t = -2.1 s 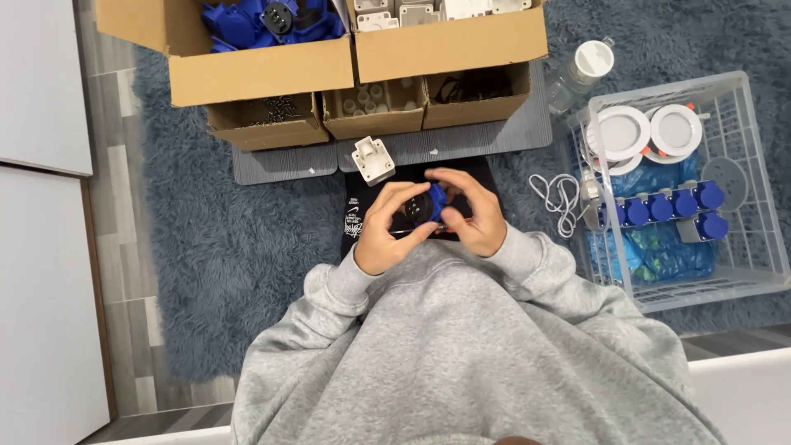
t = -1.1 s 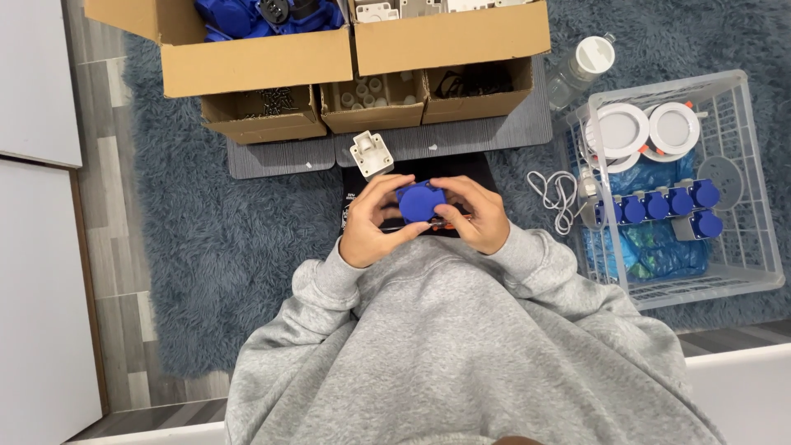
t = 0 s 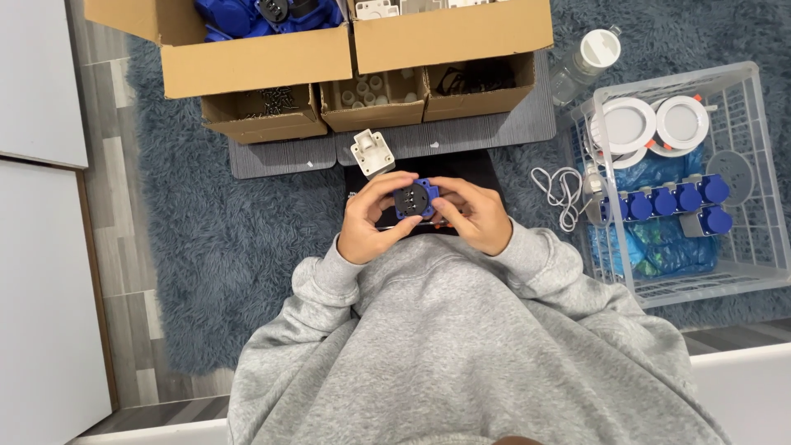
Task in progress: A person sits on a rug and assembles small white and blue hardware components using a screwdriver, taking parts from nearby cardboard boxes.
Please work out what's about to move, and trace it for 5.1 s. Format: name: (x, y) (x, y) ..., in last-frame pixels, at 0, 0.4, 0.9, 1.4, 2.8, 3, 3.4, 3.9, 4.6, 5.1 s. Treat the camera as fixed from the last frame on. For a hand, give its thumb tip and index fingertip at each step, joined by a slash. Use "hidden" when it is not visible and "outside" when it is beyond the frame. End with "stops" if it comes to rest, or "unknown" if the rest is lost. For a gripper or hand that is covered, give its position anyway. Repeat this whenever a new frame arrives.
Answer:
blue and black socket cap: (417, 199) (412, 200) (412, 203) (412, 203) (413, 204) (412, 204) (414, 207) (416, 211) (358, 165) (244, 48)
left hand: (422, 218)/(413, 177) (409, 205)/(410, 179) (416, 218)/(408, 170) (418, 213)/(414, 186) (425, 225)/(416, 184) (425, 224)/(414, 181) (428, 218)/(416, 192) (432, 222)/(418, 192) (384, 172)/(358, 149) (279, 45)/(237, 13)
right hand: (441, 201)/(432, 182) (430, 208)/(424, 193) (429, 209)/(427, 187) (434, 204)/(427, 184) (427, 212)/(426, 184) (428, 211)/(426, 186) (412, 228)/(417, 182) (436, 213)/(425, 185) (432, 207)/(424, 184) (446, 215)/(480, 216)

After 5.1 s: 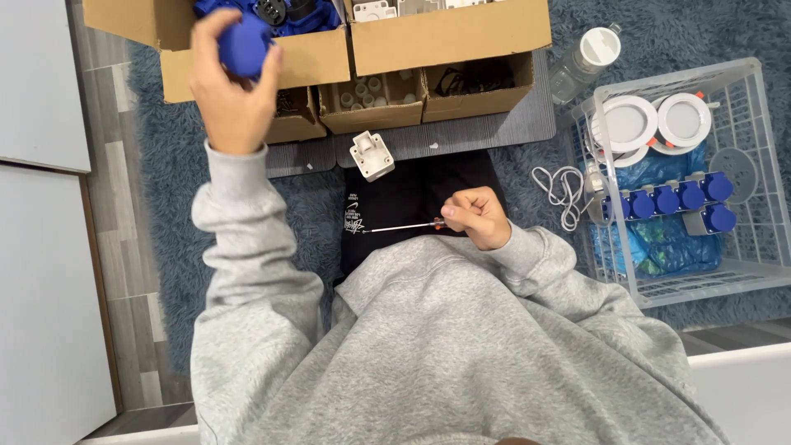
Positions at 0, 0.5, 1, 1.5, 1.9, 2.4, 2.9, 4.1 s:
blue and black socket cap: (246, 47) (257, 25) (257, 25) (257, 25) (257, 25) (257, 25) hidden hidden
left hand: (281, 44)/(239, 12) (270, 37)/(238, 4) (490, 246)/(497, 229) (556, 279)/(576, 279) (552, 282)/(557, 282) (531, 296)/(555, 251) (544, 278)/(555, 246) (402, 167)/(358, 137)
right hand: (447, 214)/(481, 216) (469, 193)/(499, 212) (507, 150)/(518, 176) (476, 145)/(479, 163) (475, 140)/(473, 160) (406, 202)/(407, 202) (399, 221)/(404, 217) (455, 159)/(452, 156)

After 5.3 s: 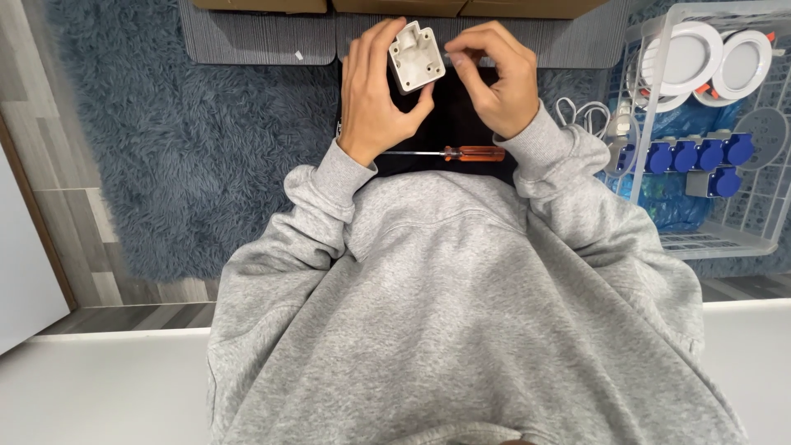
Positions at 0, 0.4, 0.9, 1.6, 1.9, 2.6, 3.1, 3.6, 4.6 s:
white plastic socket housing: (415, 57) (420, 61) (436, 65) (457, 66) (456, 66) (455, 62) (461, 62) (459, 62) (455, 58)
left hand: (430, 84)/(402, 21) (458, 106)/(418, 24) (454, 95)/(436, 26) (481, 82)/(451, 29) (474, 73)/(458, 31) (474, 63)/(461, 28) (472, 67)/(458, 25) (473, 69)/(458, 26) (478, 62)/(462, 28)
right hand: (454, 57)/(450, 49) (454, 60)/(452, 53) (461, 52)/(458, 42) (458, 44)/(454, 37) (457, 42)/(451, 37) (460, 35)/(451, 32) (462, 41)/(456, 32) (461, 42)/(457, 32) (463, 32)/(452, 31)

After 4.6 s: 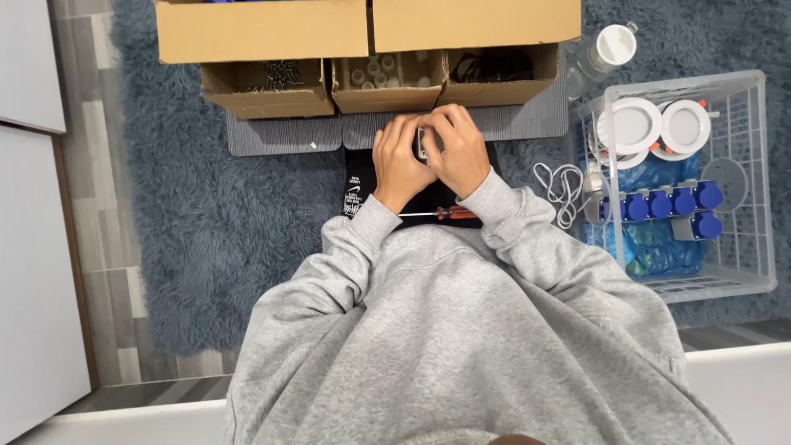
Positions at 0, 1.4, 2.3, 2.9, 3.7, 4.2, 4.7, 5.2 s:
left hand: (447, 144)/(430, 122) (442, 145)/(428, 122) (443, 154)/(421, 110) (440, 154)/(423, 114) stops
right hand: (429, 124)/(420, 125) (432, 126)/(424, 125) (473, 119)/(467, 112) (455, 128)/(453, 124) (430, 120)/(423, 116) stops

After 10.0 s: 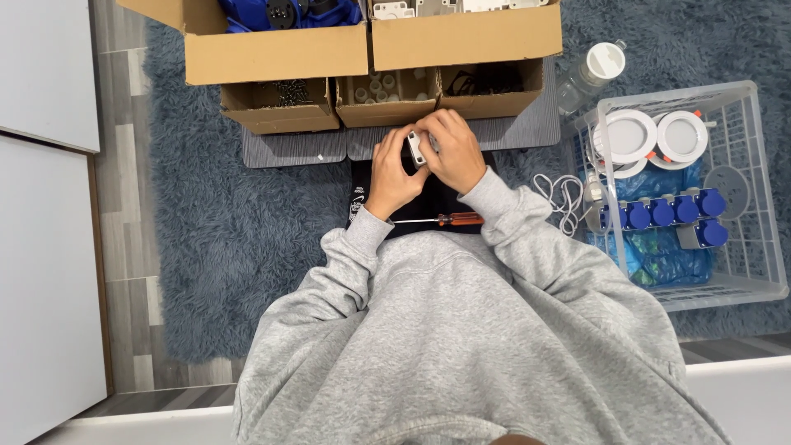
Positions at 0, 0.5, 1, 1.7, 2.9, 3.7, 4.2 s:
white plastic socket housing: (419, 148) (419, 148) (420, 149) (422, 146) (427, 165) (431, 175) (429, 178)
left hand: (430, 168)/(418, 129) (433, 168)/(418, 129) (434, 167)/(419, 129) (439, 165)/(418, 128) (433, 174)/(425, 141) (430, 191)/(425, 151) (422, 185)/(425, 162)
right hand: (423, 133)/(418, 133) (424, 132)/(418, 132) (425, 132)/(420, 131) (441, 131)/(435, 131) (461, 144)/(450, 132) (439, 189)/(435, 140) (437, 196)/(433, 150)

